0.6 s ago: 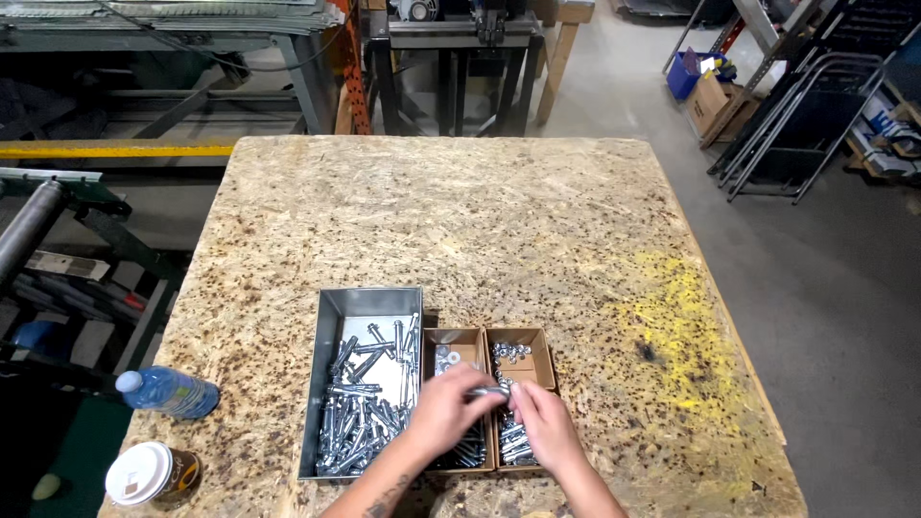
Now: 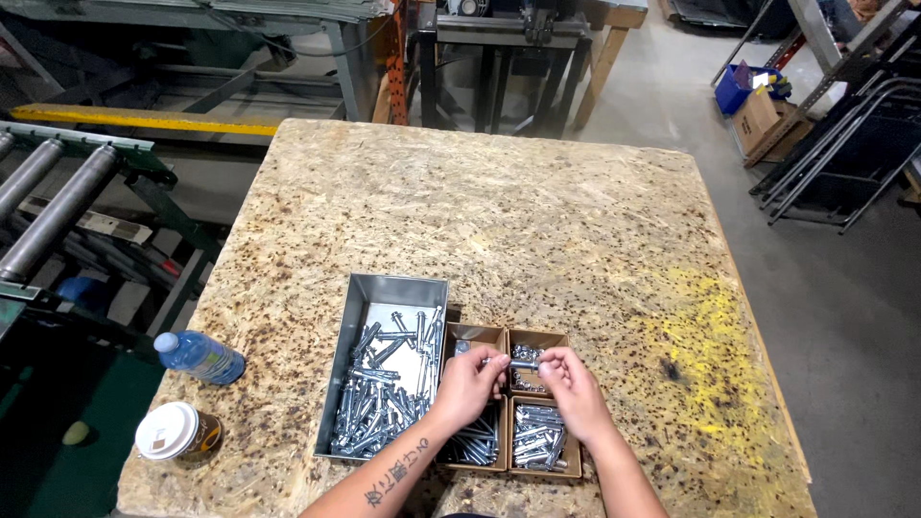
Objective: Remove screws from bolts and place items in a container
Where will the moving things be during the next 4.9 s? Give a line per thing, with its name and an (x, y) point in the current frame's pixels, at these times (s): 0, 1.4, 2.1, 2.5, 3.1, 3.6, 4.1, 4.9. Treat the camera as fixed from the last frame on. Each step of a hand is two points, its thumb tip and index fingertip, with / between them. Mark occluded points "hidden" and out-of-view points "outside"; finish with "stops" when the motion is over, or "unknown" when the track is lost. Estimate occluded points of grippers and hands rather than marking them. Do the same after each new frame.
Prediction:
silver sleeve anchor bolt: (518, 364) (520, 357) (520, 358) (466, 348) (515, 434) hidden hidden hidden
silver sleeve anchor bolt: hidden hidden hidden hidden hidden hidden (395, 343) (506, 368)
left hand: (506, 362)/(512, 369) (507, 354)/(513, 356) (504, 356)/(510, 356) (458, 349)/(462, 349) (512, 441)/(510, 430) (403, 370)/(397, 356) (411, 343)/(405, 345) (493, 371)/(499, 366)
right hand: (542, 372)/(538, 365) (540, 392)/(545, 375) (544, 394)/(546, 399) (565, 408)/(566, 393) (528, 450)/(530, 426) (578, 444)/(595, 397) (583, 443)/(585, 413) (544, 365)/(534, 383)

